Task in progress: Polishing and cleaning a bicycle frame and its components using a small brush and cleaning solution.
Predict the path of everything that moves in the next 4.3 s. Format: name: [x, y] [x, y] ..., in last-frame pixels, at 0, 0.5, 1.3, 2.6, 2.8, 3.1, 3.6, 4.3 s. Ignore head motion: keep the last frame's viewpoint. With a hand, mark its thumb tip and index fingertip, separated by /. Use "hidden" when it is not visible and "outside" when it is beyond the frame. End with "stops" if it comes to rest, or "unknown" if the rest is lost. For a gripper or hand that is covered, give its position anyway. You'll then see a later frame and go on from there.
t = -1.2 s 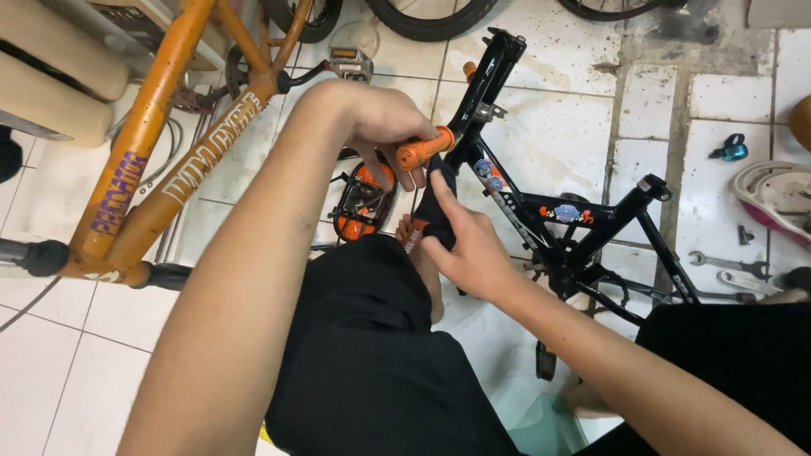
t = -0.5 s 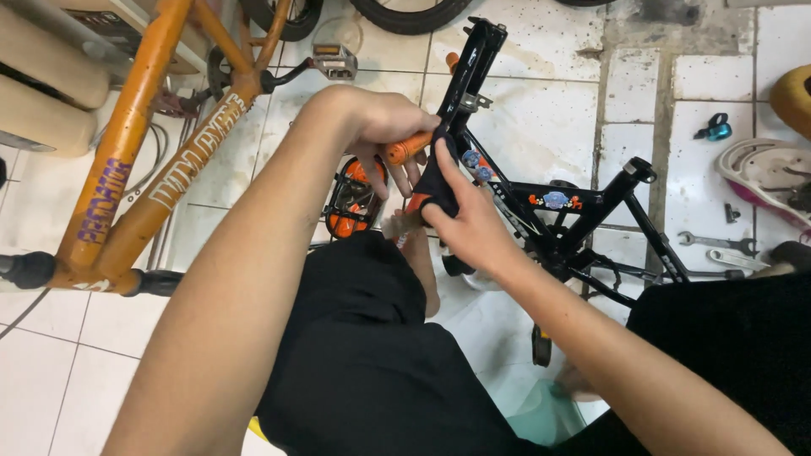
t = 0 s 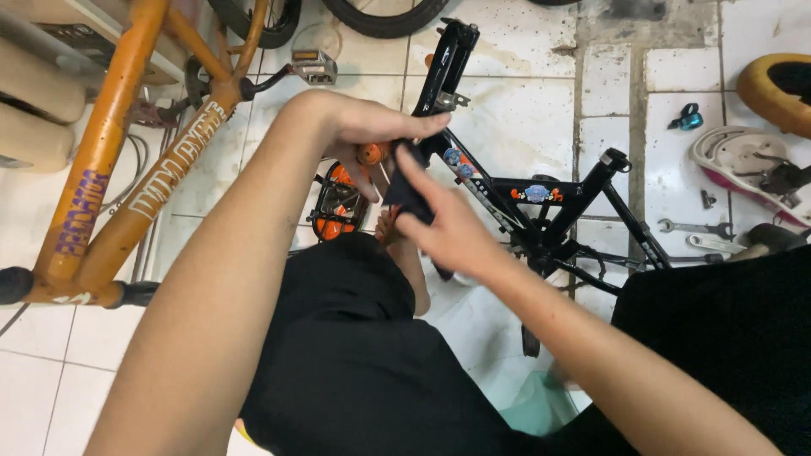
black cloth: [407, 190] [518, 252] [536, 284] [561, 279] stops
left hand: [441, 119]/[398, 167] [427, 159]/[399, 178] [420, 150]/[388, 153] [429, 154]/[390, 155] [432, 154]/[388, 153] stops
right hand: [408, 215]/[405, 149] [502, 236]/[495, 224] [535, 284]/[535, 280] [463, 267]/[470, 268] [465, 268]/[471, 269] [468, 269]/[472, 270] [472, 268]/[477, 269] [473, 267]/[466, 263]

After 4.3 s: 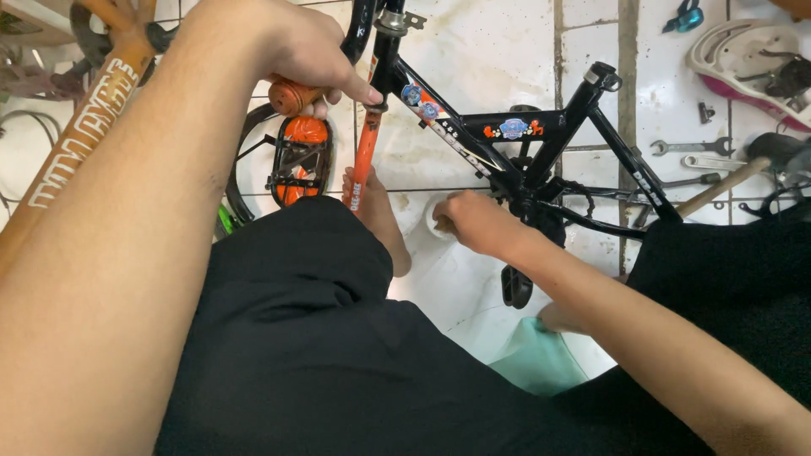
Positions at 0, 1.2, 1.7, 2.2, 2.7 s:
right hand: [449, 225]/[441, 223] [466, 225]/[452, 229] [451, 224]/[449, 223] [457, 223]/[444, 219] [459, 228]/[447, 224]

